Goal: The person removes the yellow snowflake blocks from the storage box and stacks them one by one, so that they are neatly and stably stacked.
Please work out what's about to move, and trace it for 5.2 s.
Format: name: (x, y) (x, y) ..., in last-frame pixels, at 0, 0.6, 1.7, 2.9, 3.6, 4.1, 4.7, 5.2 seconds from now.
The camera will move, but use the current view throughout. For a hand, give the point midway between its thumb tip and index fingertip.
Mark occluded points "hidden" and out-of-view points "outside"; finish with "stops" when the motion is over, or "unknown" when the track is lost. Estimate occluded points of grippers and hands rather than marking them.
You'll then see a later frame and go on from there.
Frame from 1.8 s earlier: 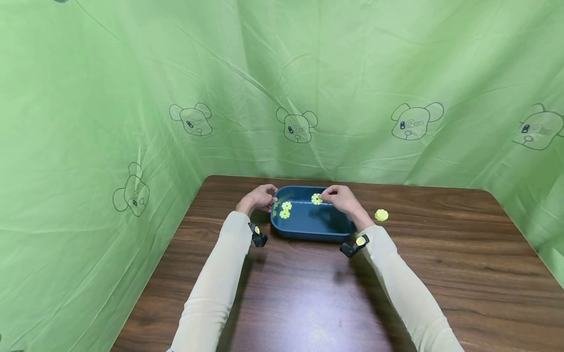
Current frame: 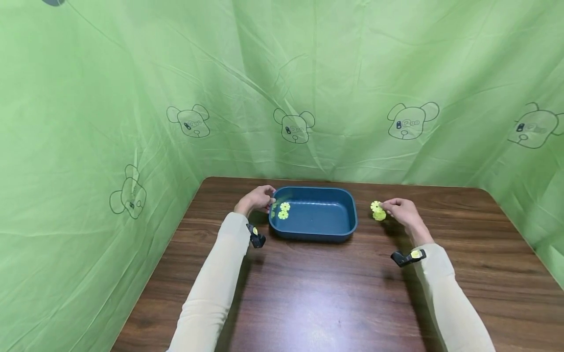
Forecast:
right hand: (382, 205) (387, 211) (378, 193) (331, 195) (303, 203) (292, 209) (284, 215) (285, 219)

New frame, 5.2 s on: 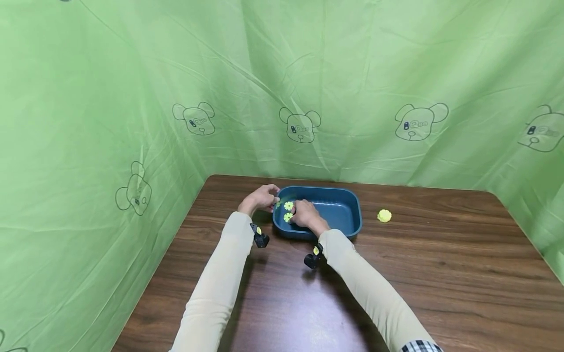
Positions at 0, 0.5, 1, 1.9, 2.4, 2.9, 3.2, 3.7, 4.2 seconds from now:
yellow snowflake block: (288, 217) (290, 215) (298, 208) (320, 202) (336, 200) (355, 200) (366, 202) (381, 206) (386, 212)
right hand: (289, 219) (292, 214) (302, 207) (324, 201) (342, 199) (361, 199) (373, 202) (388, 206) (393, 212)

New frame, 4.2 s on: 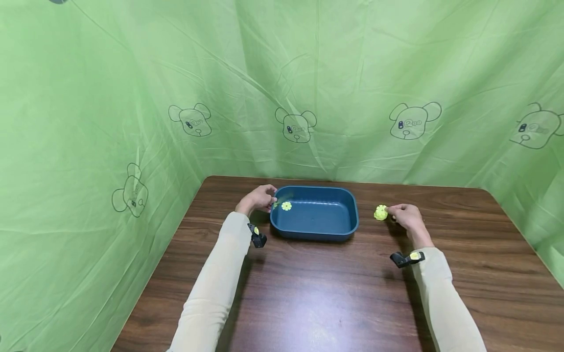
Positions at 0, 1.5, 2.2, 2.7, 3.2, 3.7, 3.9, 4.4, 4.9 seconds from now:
right hand: (388, 211) (373, 192) (337, 191) (314, 202) (298, 204) (289, 205) (286, 206) (288, 213) (287, 216)

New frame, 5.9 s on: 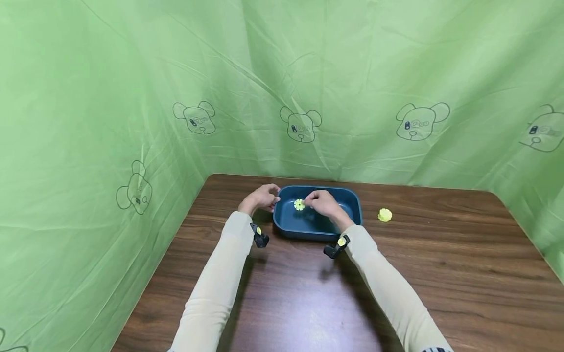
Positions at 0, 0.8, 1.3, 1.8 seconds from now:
yellow snowflake block: (300, 204) (320, 197) (342, 198) (367, 201)
right hand: (303, 203) (326, 196) (349, 196) (372, 201)

